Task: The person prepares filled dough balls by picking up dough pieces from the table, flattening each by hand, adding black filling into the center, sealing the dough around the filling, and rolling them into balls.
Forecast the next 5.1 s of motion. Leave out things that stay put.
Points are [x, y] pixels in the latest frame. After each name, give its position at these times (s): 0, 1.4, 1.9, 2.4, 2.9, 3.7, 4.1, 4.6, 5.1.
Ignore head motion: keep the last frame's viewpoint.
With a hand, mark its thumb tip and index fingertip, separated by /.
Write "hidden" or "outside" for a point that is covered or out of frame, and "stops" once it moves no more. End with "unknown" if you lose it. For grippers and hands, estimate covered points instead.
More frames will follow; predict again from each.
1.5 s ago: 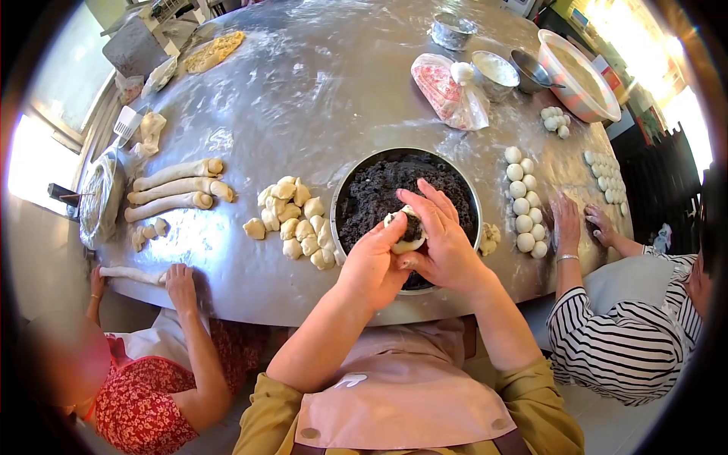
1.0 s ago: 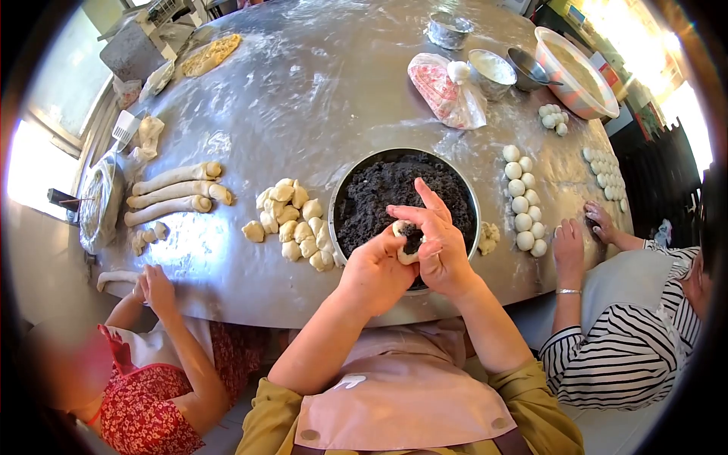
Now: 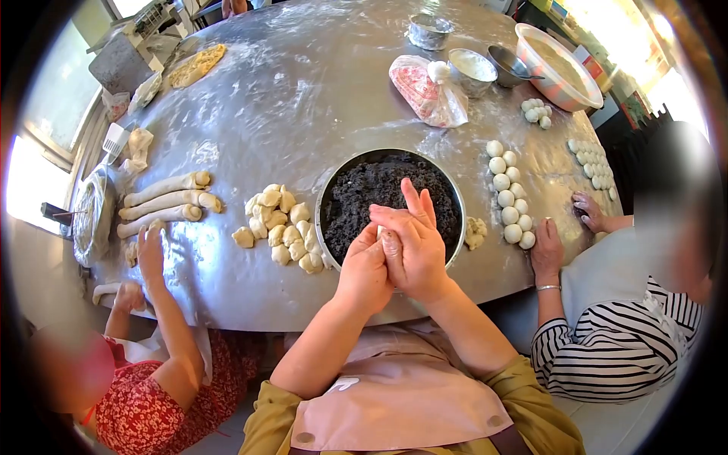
filled dough ball: [386, 235] hidden [335, 232] [332, 251] [345, 267] [468, 173] [501, 146] [508, 150] [505, 143]
left hand: [389, 232]/[399, 215] [335, 211]/[367, 191] [266, 221]/[326, 187] [314, 238]/[323, 202] [307, 243]/[352, 244] [345, 227]/[371, 224] [277, 208]/[288, 192] [237, 234]/[245, 225] [247, 247]/[232, 242]
right hand: [386, 230]/[379, 213] [347, 216]/[360, 165] [342, 233]/[348, 217] [352, 234]/[334, 249] [344, 255]/[333, 244] [364, 231]/[347, 228] [512, 132]/[502, 135] [501, 132]/[511, 141] [511, 151]/[507, 153]

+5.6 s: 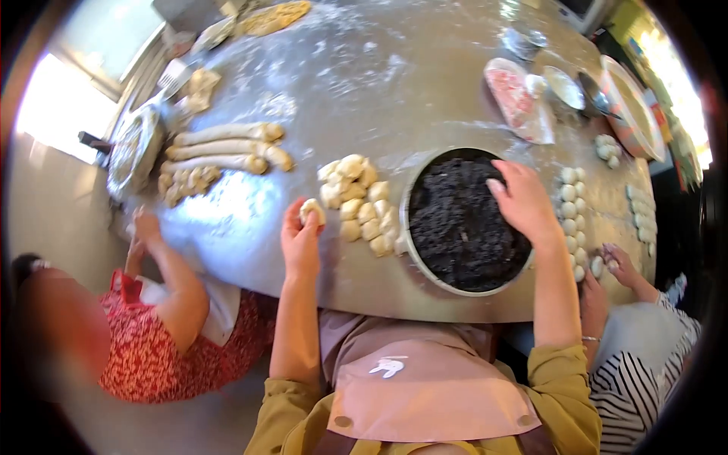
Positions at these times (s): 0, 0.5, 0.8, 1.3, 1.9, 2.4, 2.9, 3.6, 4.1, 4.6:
pale dough piece: [312, 212] [325, 243] [325, 244] [325, 246] [402, 259] [473, 237] [478, 234] [468, 219] [490, 237] [493, 254]
lump of black filling: hidden hidden hidden hidden [508, 223] [486, 223] [484, 223] [471, 221] [489, 230] hidden
left hand: [315, 211]/[307, 201] [336, 241]/[328, 237] [332, 245]/[321, 224] [337, 250]/[321, 230] [395, 239]/[408, 232] [457, 206]/[478, 207] [467, 205]/[479, 201] [467, 204]/[472, 197] [491, 222]/[491, 217] [497, 228]/[507, 216]
right hand: [497, 181]/[500, 162] [496, 196]/[501, 181] [498, 197]/[504, 184] [495, 215]/[503, 193] [502, 226]/[506, 213] [481, 231]/[479, 207] [489, 227]/[484, 210] [505, 224]/[507, 202] [484, 256]/[490, 211] [511, 225]/[499, 214]

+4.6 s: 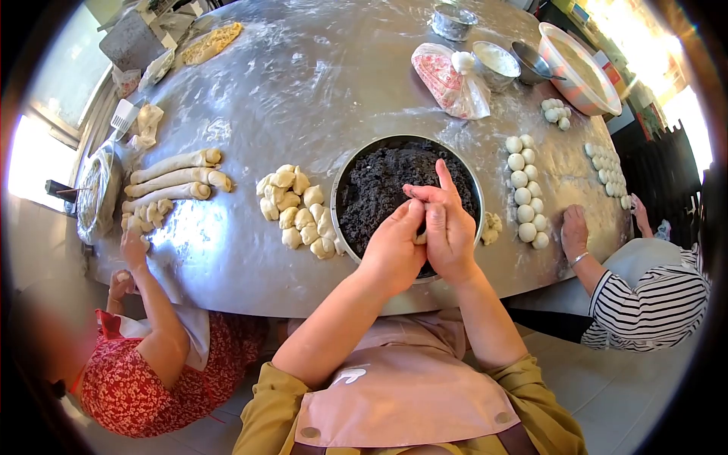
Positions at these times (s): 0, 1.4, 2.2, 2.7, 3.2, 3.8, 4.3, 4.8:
pale dough piece: [421, 235] hidden [400, 239] [379, 245] [400, 255] [511, 234] [530, 233] [542, 232]
left hand: [421, 208]/[433, 194] [463, 312]/[446, 206] [414, 237]/[412, 233] [379, 208]/[395, 234] [385, 221]/[411, 235] [424, 234]/[441, 202] [329, 241]/[344, 232] [273, 253]/[257, 238]
right hand: [432, 203]/[418, 194] [390, 234]/[428, 170] [412, 233]/[411, 215] [439, 236]/[441, 208] [413, 240]/[390, 230] [534, 218]/[508, 217] [554, 216]/[557, 228] [572, 235]/[562, 231]

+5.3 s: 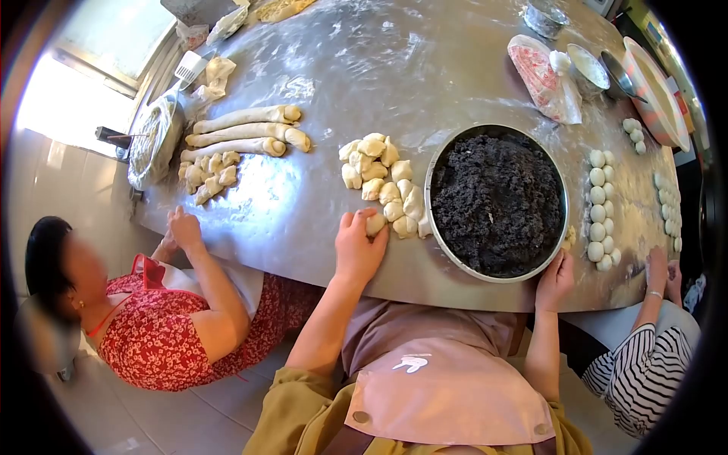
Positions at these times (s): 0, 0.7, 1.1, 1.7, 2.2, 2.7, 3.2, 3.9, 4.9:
pale dough piece: [374, 224] hidden hidden [338, 255] [491, 233] [505, 216] [504, 207] [513, 219] [538, 221]
lump of black filling: hidden hidden hidden hidden [541, 208] [519, 210] [507, 204] [518, 219] [541, 220]
left hand: [379, 228]/[370, 208] [340, 233]/[343, 217] [356, 236]/[333, 201] [332, 250]/[331, 242] [491, 213]/[502, 213] [494, 190]/[511, 187] [502, 195]/[514, 192] [512, 203]/[523, 199] [534, 230]/[539, 191]
right hand: [560, 252]/[556, 247] [554, 248]/[553, 243] [566, 243]/[562, 240] [514, 238]/[529, 214] [533, 214]/[536, 200] [523, 221]/[517, 194] [523, 216]/[521, 200] [494, 246]/[522, 183] [578, 199]/[545, 166]

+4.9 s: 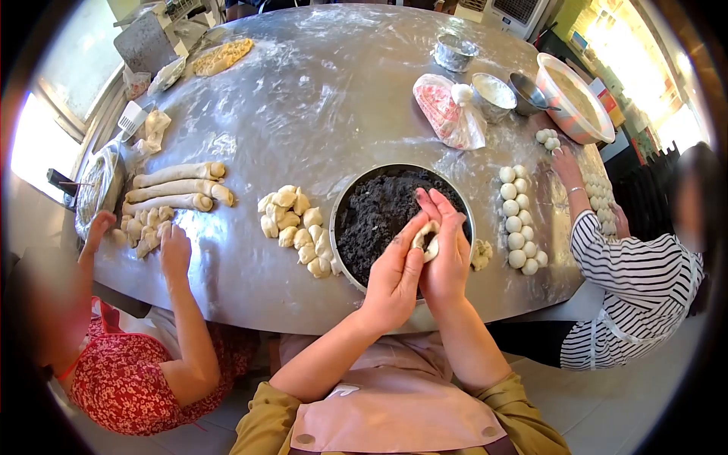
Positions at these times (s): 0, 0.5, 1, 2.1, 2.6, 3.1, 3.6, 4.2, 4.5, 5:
pale dough piece: [427, 241] [414, 253] hidden [419, 258] [432, 264] [433, 263] [435, 262] [554, 240] [537, 234] [539, 237]
left hand: [420, 250]/[422, 215] [359, 249]/[373, 192] [406, 228]/[417, 218] [385, 240]/[409, 237] [396, 248]/[433, 212] [432, 267]/[443, 249] [438, 242]/[450, 262] [340, 248]/[361, 237] [370, 257]/[380, 253] [400, 302]/[400, 301]
right hand: [461, 214]/[430, 192] [434, 221]/[408, 228] [464, 232]/[424, 184] [423, 258]/[400, 236] [427, 242]/[394, 248] [435, 261]/[408, 246] [460, 260]/[422, 244] [557, 232]/[556, 235] [535, 230]/[537, 238] [540, 225]/[544, 228]

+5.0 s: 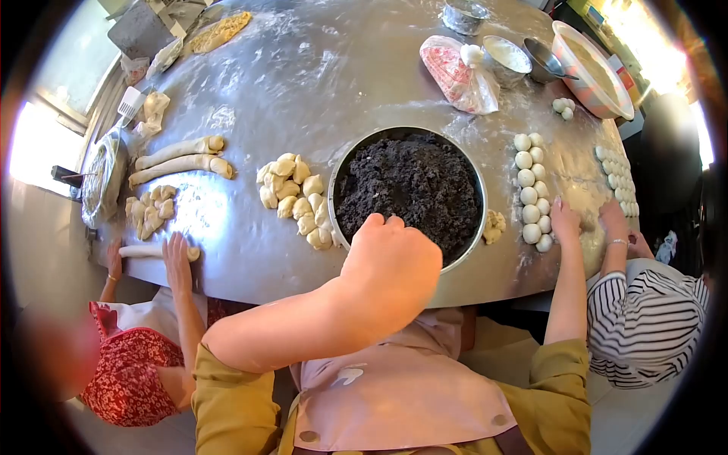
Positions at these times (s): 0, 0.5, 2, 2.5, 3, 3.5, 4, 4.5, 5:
pale dough piece: [268, 198] [268, 198] [268, 198] [268, 198] [267, 195] [257, 246] [260, 254] [263, 262] [266, 270]
left hand: [399, 279]/[399, 278] [474, 330]/[469, 325] [502, 286]/[508, 261] [266, 217]/[247, 205] [279, 197]/[261, 188] [267, 241]/[249, 243] [274, 246]/[272, 242] [281, 245]/[258, 223] [263, 264]/[260, 261]
right hand: [556, 199]/[561, 202] [577, 234]/[584, 232] [516, 244]/[527, 237] [480, 217]/[489, 200] [458, 206]/[472, 182] [456, 206]/[470, 190] [459, 211]/[469, 203] [457, 212]/[467, 199] [460, 224]/[470, 203]

